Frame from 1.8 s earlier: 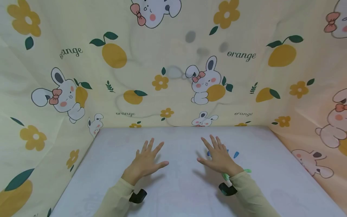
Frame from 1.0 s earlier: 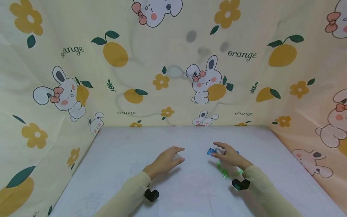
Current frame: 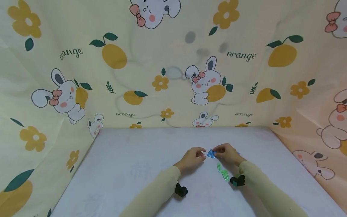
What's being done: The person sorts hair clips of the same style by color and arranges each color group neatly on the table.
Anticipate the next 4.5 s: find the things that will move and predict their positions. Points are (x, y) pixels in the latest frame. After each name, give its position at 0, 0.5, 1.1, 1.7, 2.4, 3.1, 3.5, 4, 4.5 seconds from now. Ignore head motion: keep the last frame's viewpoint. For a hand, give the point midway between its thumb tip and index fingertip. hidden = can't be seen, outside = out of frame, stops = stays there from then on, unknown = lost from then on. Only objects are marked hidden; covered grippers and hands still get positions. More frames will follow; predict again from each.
blue snap hair clip: (209, 153) (209, 153) (209, 154) (211, 154) (210, 153) (205, 149) (196, 150) (188, 154) (177, 156)
left hand: (209, 154) (212, 153) (214, 154) (214, 154) (213, 151) (209, 148) (200, 148) (192, 153) (180, 155)

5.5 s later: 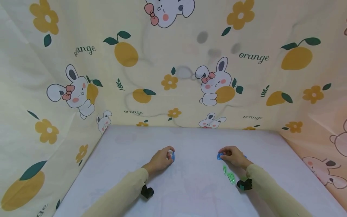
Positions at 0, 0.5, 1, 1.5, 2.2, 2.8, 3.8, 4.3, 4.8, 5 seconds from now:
blue snap hair clip: (219, 156) (219, 156) (219, 156) (219, 155) (218, 155) (216, 153) (208, 149) (198, 152) (182, 156) (179, 157)
right hand: (223, 155) (222, 155) (223, 155) (221, 156) (219, 155) (219, 152) (210, 149) (200, 150) (185, 156) (182, 156)

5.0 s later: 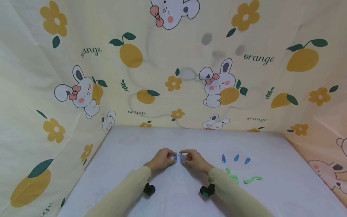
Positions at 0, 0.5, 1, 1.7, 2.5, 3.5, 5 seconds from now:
right hand: (185, 157) (183, 157) (182, 158) (182, 158) (182, 158) (197, 151) (227, 155)

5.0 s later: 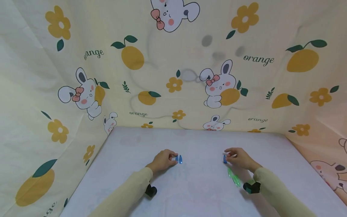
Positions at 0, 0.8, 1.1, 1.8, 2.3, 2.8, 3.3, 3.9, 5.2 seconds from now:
blue snap hair clip: (225, 159) (225, 158) (225, 157) (223, 154) (214, 152) (204, 153) (194, 155) (185, 158) (184, 159)
right hand: (228, 156) (228, 158) (228, 157) (225, 153) (216, 150) (206, 151) (196, 153) (187, 156) (187, 158)

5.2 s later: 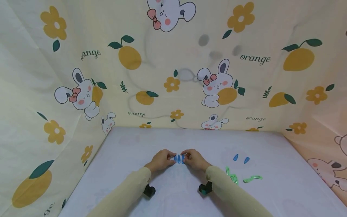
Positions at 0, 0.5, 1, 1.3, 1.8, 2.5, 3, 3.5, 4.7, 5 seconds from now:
right hand: (185, 158) (185, 158) (185, 158) (185, 158) (186, 155) (198, 151) (210, 149) (222, 149) (239, 155) (238, 155)

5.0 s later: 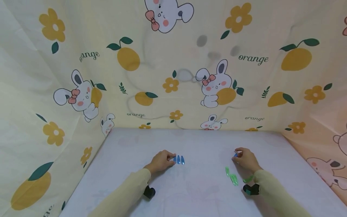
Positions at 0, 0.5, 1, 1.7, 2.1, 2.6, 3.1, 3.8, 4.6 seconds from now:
blue snap hair clip: (236, 156) (233, 155) (232, 154) (224, 151) (218, 152) (206, 151) (198, 155) (189, 158) (186, 159)
right hand: (238, 155) (237, 154) (236, 153) (227, 151) (220, 151) (209, 150) (201, 153) (192, 156) (189, 158)

